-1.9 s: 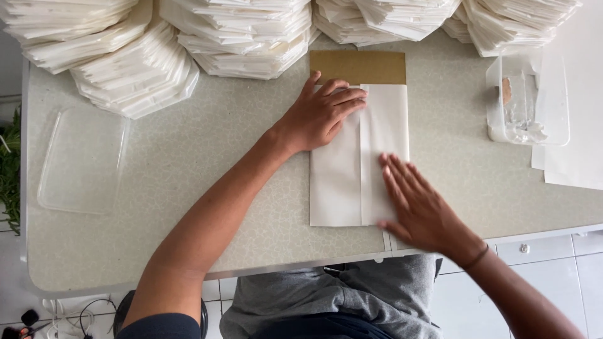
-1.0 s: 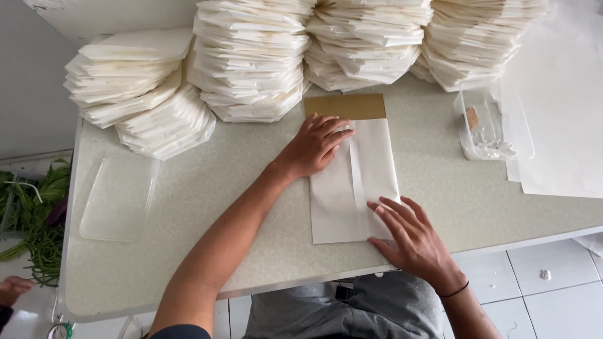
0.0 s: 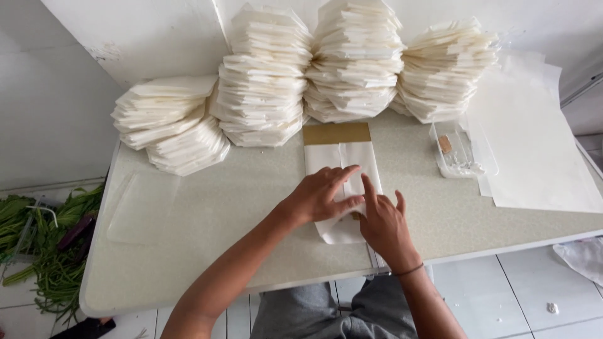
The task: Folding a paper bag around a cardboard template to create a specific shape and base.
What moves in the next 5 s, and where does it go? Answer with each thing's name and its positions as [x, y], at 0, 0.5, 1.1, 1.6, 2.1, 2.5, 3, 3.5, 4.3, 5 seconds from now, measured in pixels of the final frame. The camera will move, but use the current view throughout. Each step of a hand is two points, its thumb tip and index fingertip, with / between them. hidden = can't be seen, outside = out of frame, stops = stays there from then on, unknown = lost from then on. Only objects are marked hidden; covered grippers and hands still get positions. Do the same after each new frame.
brown cardboard template: [336, 134] [336, 134] [336, 134] [336, 134] [336, 134] [341, 131] [346, 132] [347, 130] [348, 131] [342, 131]
left hand: [359, 202]/[358, 169] [339, 210]/[334, 176] [348, 202]/[331, 171] [331, 200]/[329, 169] [332, 194]/[330, 169] [342, 197]/[337, 164] [346, 197]/[348, 170] [374, 222]/[352, 186] [388, 232]/[355, 190] [354, 200]/[346, 164]
right hand: [361, 214]/[366, 176] [358, 203]/[375, 164] [359, 220]/[350, 186] [365, 205]/[350, 165] [367, 207]/[381, 148] [373, 217]/[376, 154] [372, 219]/[371, 160] [371, 224]/[369, 163] [373, 221]/[366, 166] [362, 199]/[361, 168]

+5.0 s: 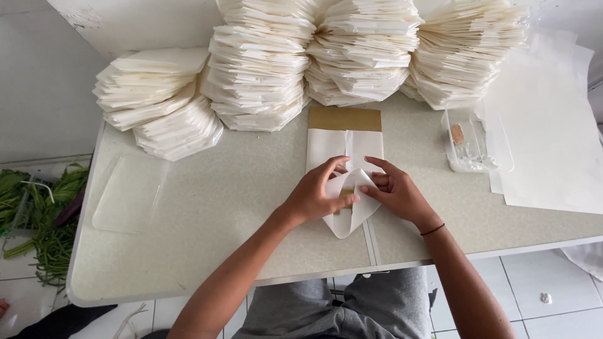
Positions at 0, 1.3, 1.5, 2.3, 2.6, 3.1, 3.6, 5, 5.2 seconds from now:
left hand: [355, 197]/[347, 156] [338, 174]/[339, 164] [339, 171]/[339, 165] [346, 178]/[348, 160] [341, 185]/[345, 182] [343, 217]/[347, 213] [342, 247]/[351, 202] [348, 244]/[356, 204] [350, 242]/[355, 203]
right hand: [363, 194]/[364, 160] [359, 170]/[359, 136] [354, 167]/[357, 138] [361, 178]/[366, 138] [368, 198]/[361, 151] [373, 214]/[357, 177] [375, 229]/[369, 204] [381, 229]/[371, 214] [382, 230]/[371, 218]

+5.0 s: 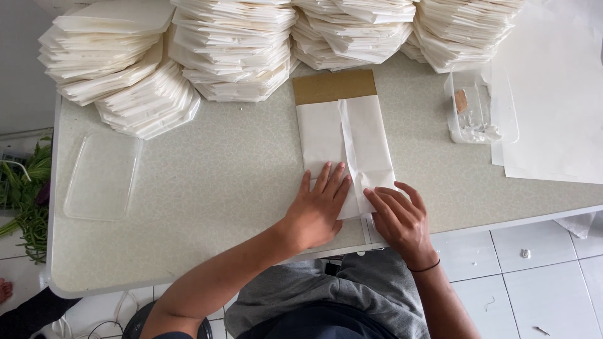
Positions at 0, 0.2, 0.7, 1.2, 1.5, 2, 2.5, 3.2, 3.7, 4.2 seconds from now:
left hand: [341, 222]/[349, 180] [342, 220]/[348, 179] [353, 222]/[351, 178] [346, 185]/[345, 150] [345, 191]/[351, 154] [337, 182]/[350, 156] [340, 183]/[357, 161] [336, 217]/[354, 161] [333, 219]/[349, 183] [346, 203]/[352, 185]
right hand: [375, 206]/[365, 191] [376, 207]/[365, 196] [371, 206]/[367, 198] [369, 204]/[382, 168] [361, 192]/[364, 149] [353, 240]/[349, 199] [353, 213]/[357, 170] [376, 220]/[388, 171] [379, 199]/[361, 164] [376, 198]/[358, 154]

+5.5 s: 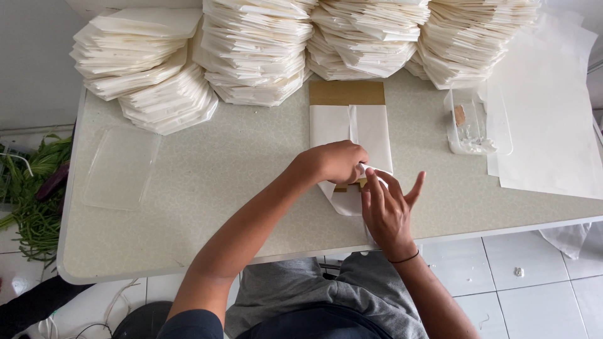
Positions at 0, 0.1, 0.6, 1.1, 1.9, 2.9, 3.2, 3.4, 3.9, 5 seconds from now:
left hand: [356, 168]/[357, 173] [356, 174]/[359, 172] [353, 158]/[357, 164] [336, 169]/[341, 141] [340, 154]/[336, 149] [347, 143]/[333, 142] [345, 145]/[335, 143] [343, 146]/[335, 143] [346, 144]/[333, 139] [343, 145]/[333, 144]
right hand: [366, 189]/[371, 165] [367, 185]/[374, 161] [360, 178]/[366, 153] [364, 183]/[347, 143] [365, 161]/[373, 119] [357, 143]/[379, 107] [380, 170]/[398, 128] [380, 185]/[392, 158] [348, 235]/[359, 207] [312, 248]/[319, 194]

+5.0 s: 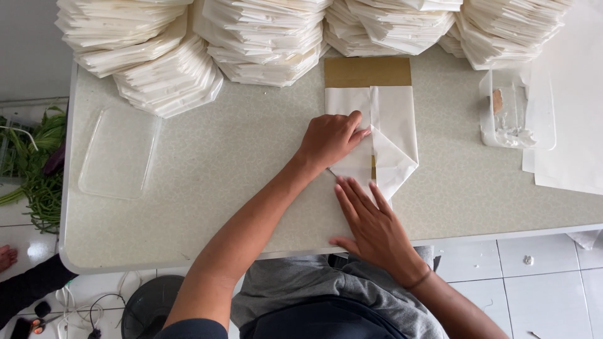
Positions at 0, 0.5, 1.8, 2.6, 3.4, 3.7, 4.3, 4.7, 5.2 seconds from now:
left hand: [362, 133]/[351, 132] [363, 135]/[350, 133] [344, 152]/[342, 147] [339, 163]/[338, 160] [342, 166]/[335, 166] stops
right hand: [324, 245]/[334, 188] [370, 263]/[378, 213] [373, 155]/[375, 119] [370, 179]/[362, 170] [358, 192]/[356, 171] [356, 199]/[357, 177] [351, 203]/[357, 178] [355, 202]/[359, 181] [356, 200]/[359, 179]

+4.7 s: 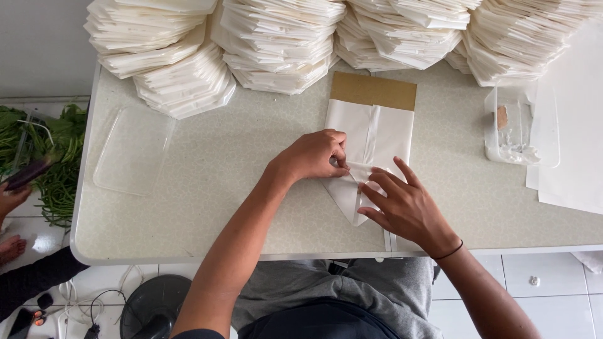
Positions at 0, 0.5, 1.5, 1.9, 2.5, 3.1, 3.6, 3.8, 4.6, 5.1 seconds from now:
white paper bag: [366, 159] [367, 157] [360, 193] [357, 199] [356, 200] [357, 199] [357, 198] [357, 198] [356, 197] [355, 181]
brown cardboard template: [373, 91] [373, 91] [366, 123] [361, 128] [360, 130] [360, 130] [360, 130] [360, 130] [359, 131] [357, 118]
left hand: [345, 175]/[339, 173] [345, 175]/[340, 174] [326, 241]/[344, 209] [339, 261]/[353, 221] [340, 253]/[357, 232] [344, 256]/[350, 248] [341, 243]/[346, 247] [343, 239]/[345, 245] [348, 231]/[346, 234] [344, 211]/[346, 193]
right hand: [357, 209]/[361, 189] [358, 207]/[361, 186] [361, 268]/[362, 218] [363, 258]/[358, 231] [367, 270]/[354, 259] [367, 260]/[366, 247] [353, 253]/[370, 206] [360, 248]/[380, 203] [356, 231]/[375, 195] [347, 213]/[372, 173]

